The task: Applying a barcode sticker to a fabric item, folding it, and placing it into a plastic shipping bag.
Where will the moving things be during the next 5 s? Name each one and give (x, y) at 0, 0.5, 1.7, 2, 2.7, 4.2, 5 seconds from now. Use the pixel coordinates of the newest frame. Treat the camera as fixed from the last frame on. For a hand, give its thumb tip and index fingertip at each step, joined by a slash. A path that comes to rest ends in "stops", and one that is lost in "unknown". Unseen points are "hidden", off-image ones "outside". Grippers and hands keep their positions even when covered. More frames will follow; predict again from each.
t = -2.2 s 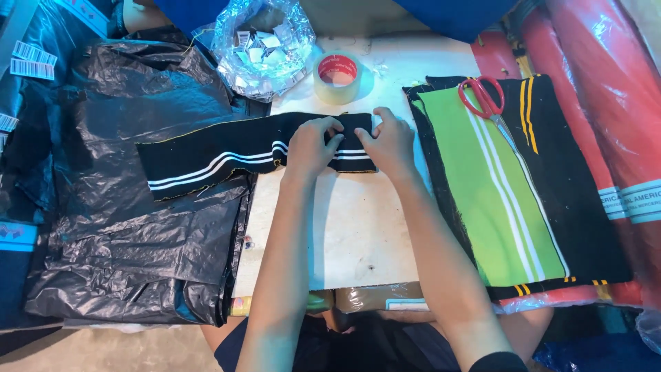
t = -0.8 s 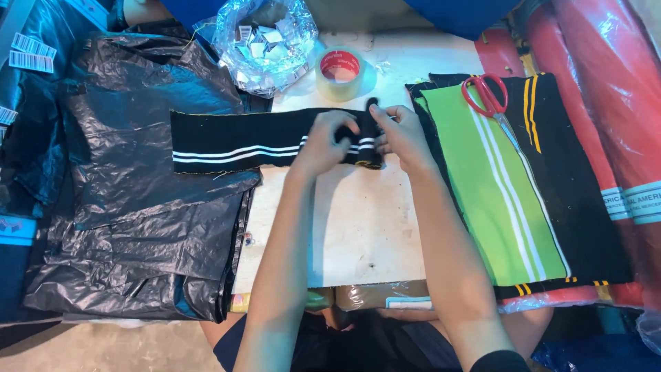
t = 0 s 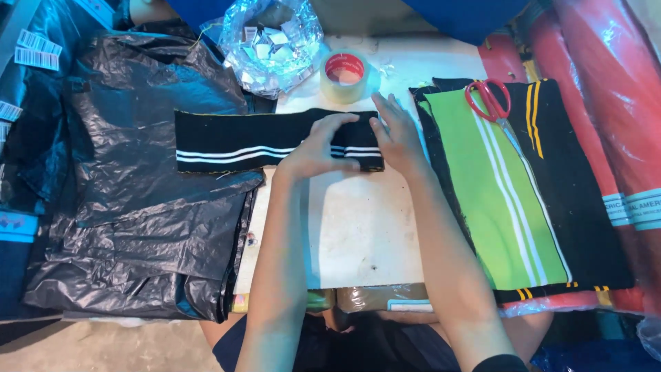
left hand: (356, 166)/(357, 118) (348, 168)/(357, 121) (350, 157)/(360, 138) (343, 136)/(350, 112) (338, 132)/(345, 122) (316, 114)/(327, 101) (344, 127)/(351, 110)
right hand: (374, 117)/(372, 96) (368, 122)/(364, 106) (367, 159)/(364, 114) (354, 137)/(359, 100) (376, 111)/(378, 106) (348, 126)/(341, 107) (368, 118)/(362, 108)

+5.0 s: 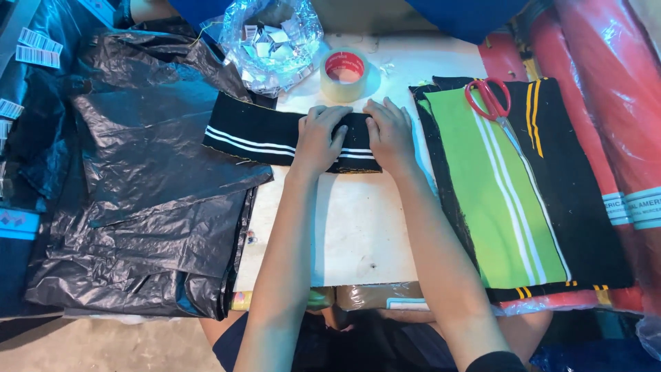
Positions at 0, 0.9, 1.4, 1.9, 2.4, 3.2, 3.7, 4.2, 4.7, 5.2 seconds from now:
black fabric strip with white stripes: (285, 137) (286, 139) (281, 137) (310, 139) (319, 141) (317, 142) (331, 145) (320, 129) (331, 133) (307, 130)
left hand: (344, 126)/(352, 110) (339, 120)/(349, 112) (333, 134)/(338, 128) (369, 149)/(373, 137) (320, 124)/(329, 119) (301, 110)/(311, 99) (327, 140)/(337, 129) (359, 144)/(367, 133) (322, 128)/(329, 119) (283, 121)/(274, 102)
right hand: (368, 117)/(363, 108) (366, 115)/(367, 114) (359, 128)/(378, 123) (390, 117)/(397, 108) (380, 103)/(383, 92) (346, 120)/(349, 91) (353, 132)/(368, 137) (379, 116)/(395, 106) (369, 110)/(369, 98) (324, 146)/(320, 122)

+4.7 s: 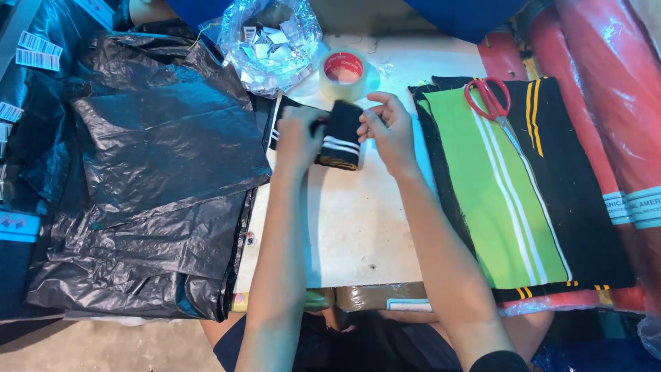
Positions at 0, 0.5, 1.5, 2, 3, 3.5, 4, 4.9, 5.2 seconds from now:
black fabric strip with white stripes: (330, 132) (307, 129) (350, 138) (343, 136) (344, 122) (343, 119) (322, 107) (349, 125) (346, 124)
left hand: (322, 127)/(328, 118) (283, 121)/(273, 102) (349, 123)/(346, 102) (330, 113)/(327, 98) (337, 114)/(319, 93) (337, 109)/(336, 110) (294, 92)/(306, 90) (332, 102)/(326, 106) (330, 100)/(325, 106)
right hand: (369, 109)/(368, 97) (324, 145)/(320, 121) (378, 106)/(368, 107) (382, 109)/(380, 112) (363, 117)/(361, 116) (353, 121)/(355, 116) (360, 105)/(356, 103) (374, 103)/(372, 110) (369, 102)/(366, 110)

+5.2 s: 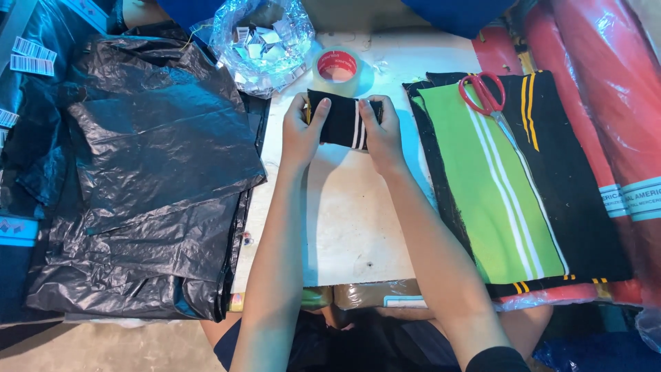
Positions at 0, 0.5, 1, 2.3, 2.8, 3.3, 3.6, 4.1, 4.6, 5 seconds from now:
black fabric strip with white stripes: (342, 121) (313, 108) (325, 125) (322, 121) (328, 125) (323, 123) (323, 126) stops
red-handled scissors: (492, 107) (492, 107) (437, 101) (385, 107) (397, 84) (365, 117) (350, 122) (350, 119) (353, 120) (358, 121)
left hand: (325, 97)/(321, 103) (305, 94)/(300, 93) (315, 108)/(335, 105) (322, 100)/(317, 91) (334, 112)/(323, 96) (326, 107)/(317, 95) (327, 108)/(316, 98) stops
right hand: (364, 98)/(362, 106) (375, 90)/(389, 92) (387, 111)/(415, 83) (365, 122)/(391, 120) (396, 104)/(410, 104) (352, 132)/(354, 90) (347, 135)/(346, 104) (343, 137)/(346, 108) (345, 133)/(348, 110) (348, 136)/(353, 112)

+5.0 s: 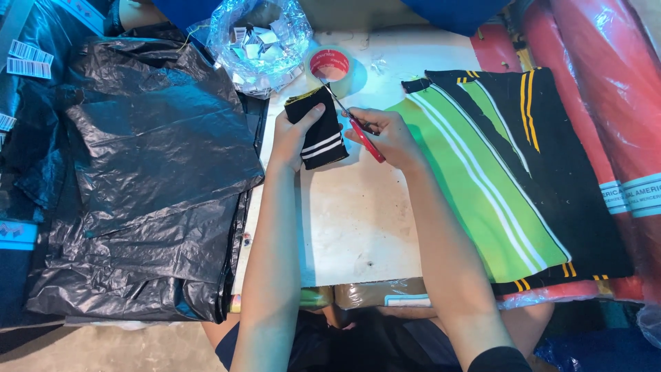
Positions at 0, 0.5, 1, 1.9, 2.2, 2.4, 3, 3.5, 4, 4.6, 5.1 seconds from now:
black fabric strip with white stripes: (317, 128) (310, 130) (290, 119) (304, 122) (306, 124) (304, 123) (310, 123) (310, 124) (325, 121) (320, 115) (285, 109)
red-handled scissors: (352, 120) (360, 121) (355, 135) (354, 167) (354, 167) (354, 167) (354, 167) (354, 167) (354, 167) (354, 167) (364, 167)
left hand: (322, 107)/(312, 102) (321, 108)/(312, 105) (278, 96)/(289, 94) (293, 99)/(301, 100) (296, 100)/(302, 100) (292, 102)/(309, 98) (301, 98)/(307, 99) (300, 99)/(305, 99) (305, 98)/(311, 100) (320, 89)/(309, 100) (267, 82)/(277, 82)
right hand: (345, 135)/(350, 111) (355, 137)/(358, 113) (349, 140)/(356, 124) (355, 127)/(350, 118) (353, 124)/(347, 120) (393, 90)/(406, 66) (424, 114)/(430, 101) (443, 103)/(445, 103) (336, 124)/(339, 118) (322, 146)/(328, 126) (370, 148)/(362, 145)

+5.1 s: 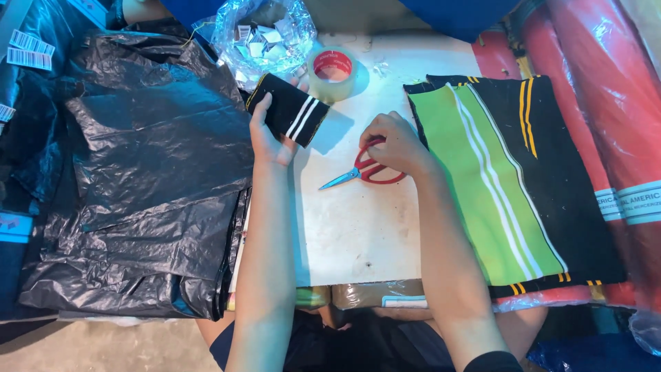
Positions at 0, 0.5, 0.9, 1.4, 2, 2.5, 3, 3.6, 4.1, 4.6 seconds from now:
black fabric strip with white stripes: (288, 110) (286, 110) (336, 114) (349, 125) (357, 118) (355, 123) (346, 120) (340, 132) (333, 128) (354, 152)
red-handled scissors: (367, 168) (445, 102) (449, 108) stops
black plastic shipping bag: (159, 152) (159, 152) (159, 152) (159, 152) (159, 152) (159, 152) (159, 152) (159, 152) (164, 151) (176, 122)
left hand: (271, 82)/(280, 82) (268, 86)/(284, 80) (314, 94)/(330, 98) (341, 107)/(330, 101) (284, 90)/(297, 79) (344, 105)/(335, 96) (324, 100)/(317, 106) (308, 105)/(297, 107) (282, 117)/(255, 103) (273, 120)/(257, 98)
right hand: (371, 150)/(363, 147) (465, 98)/(469, 83) (363, 100)/(369, 92) (369, 102)/(366, 106) (375, 99)/(377, 97) (364, 104)/(366, 106) (359, 103)/(367, 102) (358, 112)/(383, 99) (317, 135)/(322, 113) (349, 142)/(355, 138)

